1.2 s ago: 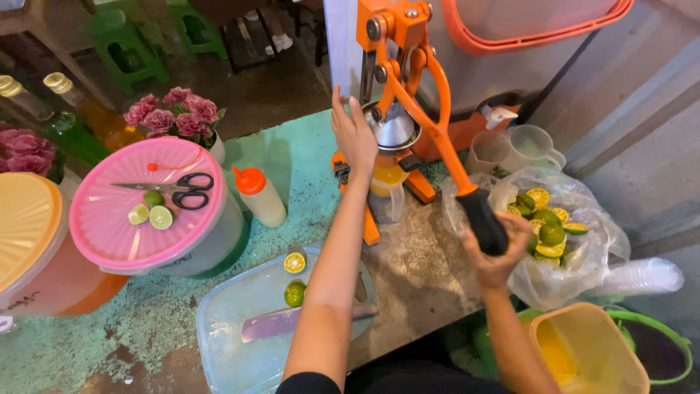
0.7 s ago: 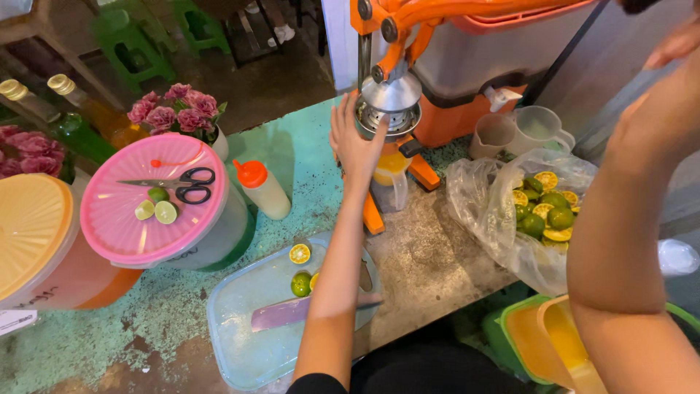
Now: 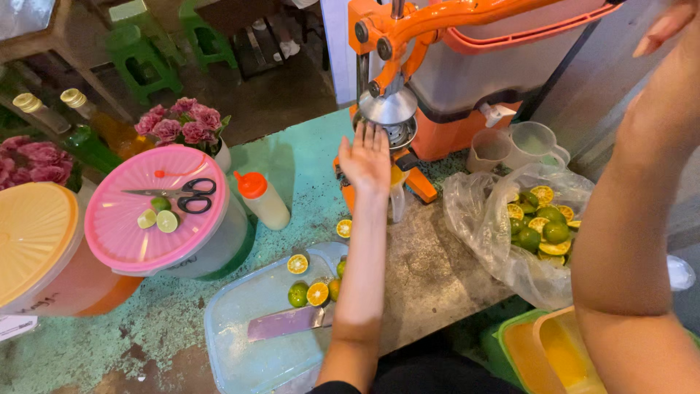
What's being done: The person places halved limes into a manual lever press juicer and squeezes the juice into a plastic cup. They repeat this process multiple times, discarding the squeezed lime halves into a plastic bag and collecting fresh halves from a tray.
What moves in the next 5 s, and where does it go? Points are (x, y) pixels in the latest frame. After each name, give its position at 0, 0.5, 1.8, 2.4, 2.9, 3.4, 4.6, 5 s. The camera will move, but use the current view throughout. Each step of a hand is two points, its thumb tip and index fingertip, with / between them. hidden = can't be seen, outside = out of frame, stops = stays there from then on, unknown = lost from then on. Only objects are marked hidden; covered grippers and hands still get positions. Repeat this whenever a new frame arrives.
orange juicer lever with black grip: (492, 10) (500, 11) (406, 138) (411, 139) (471, 124) (523, 23) (455, 126) (416, 133)
green lime half with yellow flesh: (345, 229) (345, 229) (345, 229) (349, 229) (331, 169) (378, 126) hidden hidden
left hand: (343, 136)/(363, 119) (344, 132)/(360, 113) (531, 213)/(542, 195) (355, 235)/(343, 216) (340, 175)/(326, 165) (395, 130)/(372, 119) (366, 123)/(317, 95) (366, 101)/(332, 79)
right hand: outside/(659, 57) outside/(670, 32) (411, 209)/(432, 186) (412, 212)/(428, 188) (537, 222)/(603, 218) (682, 54)/(660, 46) (497, 215)/(513, 177) (422, 199)/(429, 189)

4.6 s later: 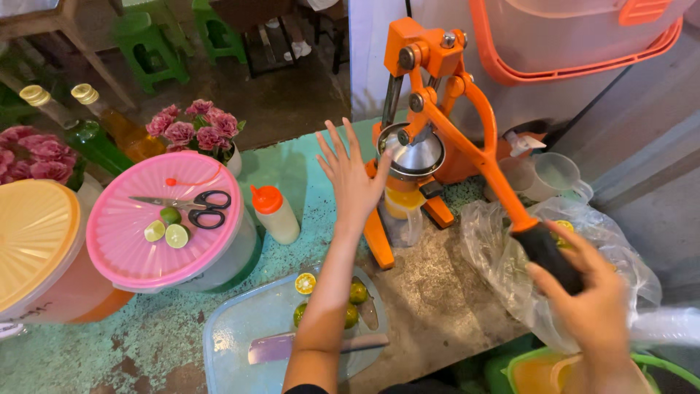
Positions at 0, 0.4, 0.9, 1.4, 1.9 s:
orange juicer lever with black grip: (489, 166) (442, 166) (453, 171) (438, 161) (432, 160)
left hand: (392, 152)/(344, 119) (395, 131)/(362, 104) stops
right hand: (530, 267)/(549, 227) (442, 235)/(451, 225) (466, 256)/(476, 243) (437, 235)/(446, 230) (426, 229)/(433, 225)

